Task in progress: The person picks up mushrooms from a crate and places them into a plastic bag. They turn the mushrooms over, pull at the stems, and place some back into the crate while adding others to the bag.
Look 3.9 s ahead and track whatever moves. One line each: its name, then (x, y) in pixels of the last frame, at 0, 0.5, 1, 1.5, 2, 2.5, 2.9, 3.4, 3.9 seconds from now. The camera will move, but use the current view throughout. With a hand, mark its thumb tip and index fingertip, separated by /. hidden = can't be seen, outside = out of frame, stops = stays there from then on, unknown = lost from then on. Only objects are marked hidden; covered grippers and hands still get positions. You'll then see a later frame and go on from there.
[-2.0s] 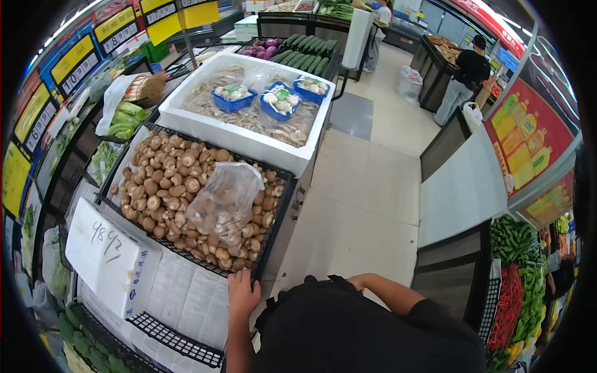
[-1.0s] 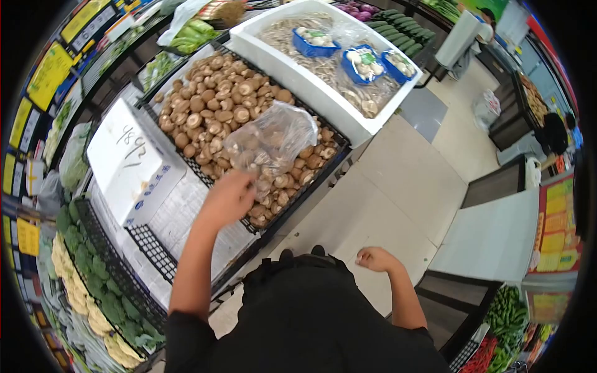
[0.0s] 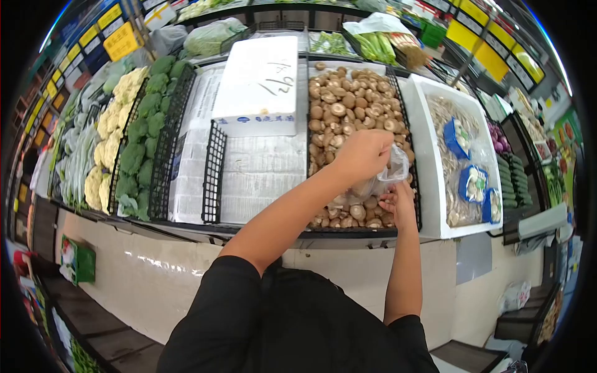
clear plastic bag of mushrooms: (378, 179) (289, 179) (271, 182) (265, 198) (276, 192) (267, 184) (272, 184) (272, 196) (267, 188)
left hand: (384, 150)/(378, 151) (296, 120)/(281, 119) (237, 172)/(233, 165) (248, 184)/(249, 175) (258, 172)/(256, 169) (221, 162)/(228, 155) (232, 176)/(235, 170) (267, 185)/(264, 188) (265, 163)/(255, 160)
right hand: (397, 178)/(390, 177) (332, 135)/(320, 144) (294, 164)/(293, 164) (285, 197)/(279, 193) (298, 186)/(302, 176) (314, 171)/(312, 169) (292, 169)/(306, 161) (284, 178)/(286, 178) (277, 180)/(279, 184)

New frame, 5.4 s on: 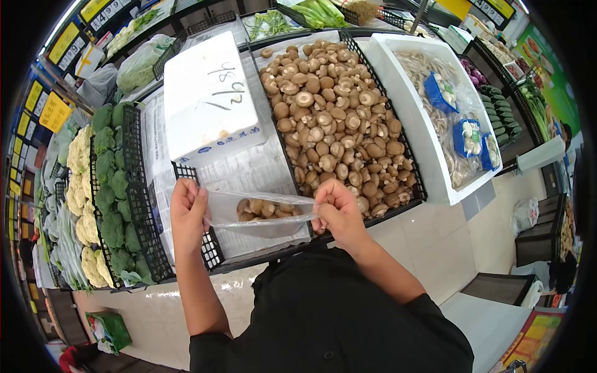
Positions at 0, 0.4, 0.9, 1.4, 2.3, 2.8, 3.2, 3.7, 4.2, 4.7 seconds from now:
clear plastic bag of mushrooms: (263, 212) (257, 227) (266, 230) (265, 230) (265, 242) (260, 243) (265, 238) (260, 239) (263, 238) (270, 235)
left hand: (204, 187)/(196, 192) (217, 225)/(213, 222) (215, 213)/(219, 218) (222, 219)/(224, 220) (223, 253)/(225, 255) (258, 265)/(247, 260) (240, 238)/(241, 238) (229, 238)/(231, 228) (243, 245)/(234, 234) (234, 232)/(242, 237)
right hand: (315, 206)/(319, 202) (300, 226)/(293, 216) (326, 173)/(328, 153) (312, 162)/(311, 142) (301, 230)/(303, 216) (272, 229)/(266, 232) (288, 231)/(286, 237) (304, 215)/(293, 230) (305, 216)/(295, 232) (304, 216)/(303, 219)

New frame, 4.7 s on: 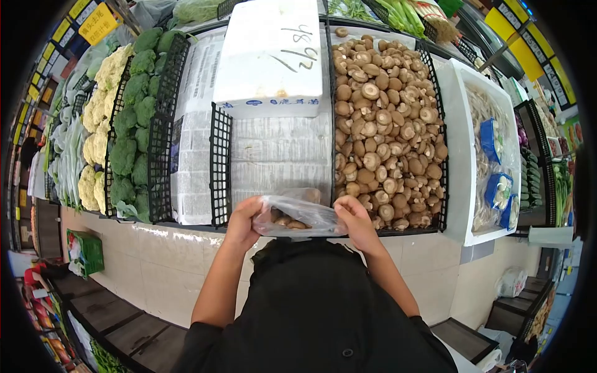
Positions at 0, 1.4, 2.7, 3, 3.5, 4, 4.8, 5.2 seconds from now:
clear plastic bag of mushrooms: (297, 214) (286, 198) (295, 191) (299, 200) (306, 206) (303, 206) stops
left hand: (260, 198)/(267, 206) (281, 208)/(277, 208) (252, 166)/(257, 163) (257, 183)/(262, 181) (279, 191)/(282, 195) (281, 178)/(279, 185) (283, 184)/(285, 195) (269, 175)/(276, 177)
right hand: (338, 206)/(335, 208) (298, 206)/(305, 193) (322, 220)/(317, 212) (335, 207)/(335, 207) (341, 201)/(352, 183) (335, 186)/(329, 192) (312, 223)/(311, 204) (326, 243)/(318, 234)

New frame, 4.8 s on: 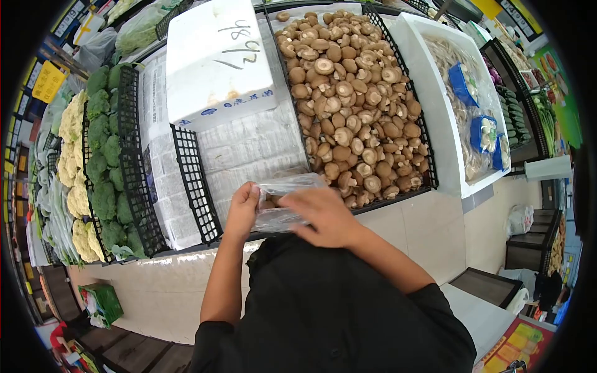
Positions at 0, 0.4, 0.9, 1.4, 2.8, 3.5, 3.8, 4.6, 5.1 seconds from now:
clear plastic bag of mushrooms: (280, 200) (281, 201) (269, 204) (268, 200) (263, 191) (279, 197) (277, 198) (277, 203) (280, 205)
shiitake mushroom: (342, 135) (342, 135) (342, 135) (342, 135) (342, 135) (342, 135) (342, 135) (263, 202) (263, 202)
left hand: (257, 185)/(263, 195) (241, 179)/(248, 180) (239, 185)/(240, 181) (246, 197)/(242, 185) (238, 188)/(226, 176) (245, 179)/(245, 184) (244, 183)/(241, 183) (246, 188)/(244, 183) (246, 190)/(243, 183)
right hand: (294, 217)/(287, 198) (318, 231)/(307, 225) (294, 196)/(291, 197) (282, 162)/(276, 165) (302, 203)/(299, 200) (348, 153)/(355, 131) (347, 140)/(351, 126) (308, 215)/(304, 198) (349, 165)/(342, 146)

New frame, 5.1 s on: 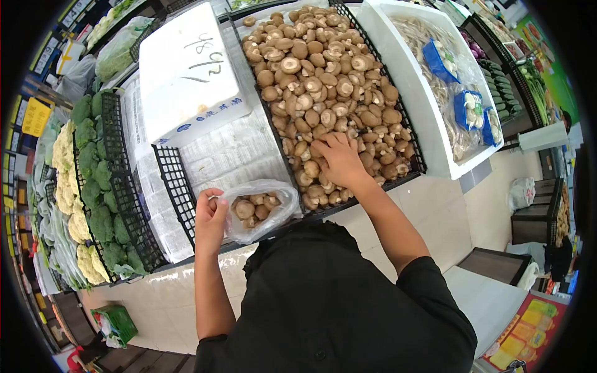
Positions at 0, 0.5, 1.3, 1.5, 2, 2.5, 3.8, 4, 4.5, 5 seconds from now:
clear plastic bag of mushrooms: (259, 210) (257, 209) (259, 211) (260, 210) (258, 209) (246, 211) (216, 195) (216, 195) (246, 209) (253, 205)
shiitake mushroom: (318, 149) (291, 173) (258, 216) (258, 216) (258, 216) hidden hidden hidden hidden hidden
large shiitake mushroom: hidden hidden hidden (327, 176) (281, 189) (253, 201) (254, 213) (254, 212) (249, 197) hidden
left hand: (224, 199)/(221, 192) (225, 208)/(222, 200) (225, 206)/(224, 199) (228, 205)/(226, 196) (232, 203)/(228, 194) (226, 203)/(220, 195) (260, 233)/(234, 206) (260, 234)/(233, 204) (238, 220)/(222, 207) (233, 219)/(226, 221)
right hand: (327, 161)/(316, 143) (293, 171)/(287, 163) (325, 167)/(325, 153) (335, 187)/(326, 166) (285, 200)/(282, 179) (256, 191)/(252, 203) (283, 210)/(243, 186) (271, 217)/(242, 188) (257, 209)/(251, 190) (276, 210)/(270, 188)

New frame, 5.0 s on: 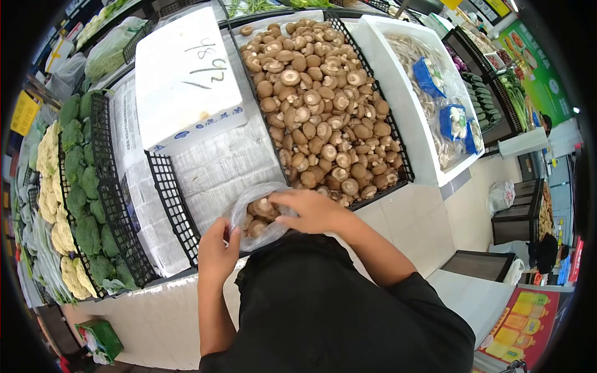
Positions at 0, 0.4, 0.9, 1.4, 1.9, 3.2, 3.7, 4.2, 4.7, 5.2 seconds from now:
clear plastic bag of mushrooms: (258, 215) (267, 215) (266, 216) (257, 214) (260, 216) (249, 220) (243, 218) (253, 215) stops
shiitake mushroom: (342, 160) (342, 160) (345, 148) (317, 197) (270, 217) (236, 219) (236, 219) (236, 219) hidden hidden
shiitake mushroom: hidden hidden hidden hidden hidden hidden hidden hidden (329, 126) (319, 190)
left hand: (237, 230)/(230, 232) (236, 229)/(229, 232) (235, 233)/(227, 231) (300, 218)/(281, 185) (247, 217)/(226, 197) (221, 218)/(224, 224) (220, 222)/(223, 225) (211, 226)/(210, 225) (227, 213)/(227, 215) (323, 199)/(318, 164)
right hand: (281, 219)/(274, 199) (335, 157)/(337, 147) (335, 154)/(334, 147) (304, 198)/(297, 185) (274, 219)/(272, 211) (276, 212)/(282, 205) (267, 186)/(274, 190) (309, 146)/(316, 136) (326, 135)/(326, 122) (322, 195)/(312, 177)

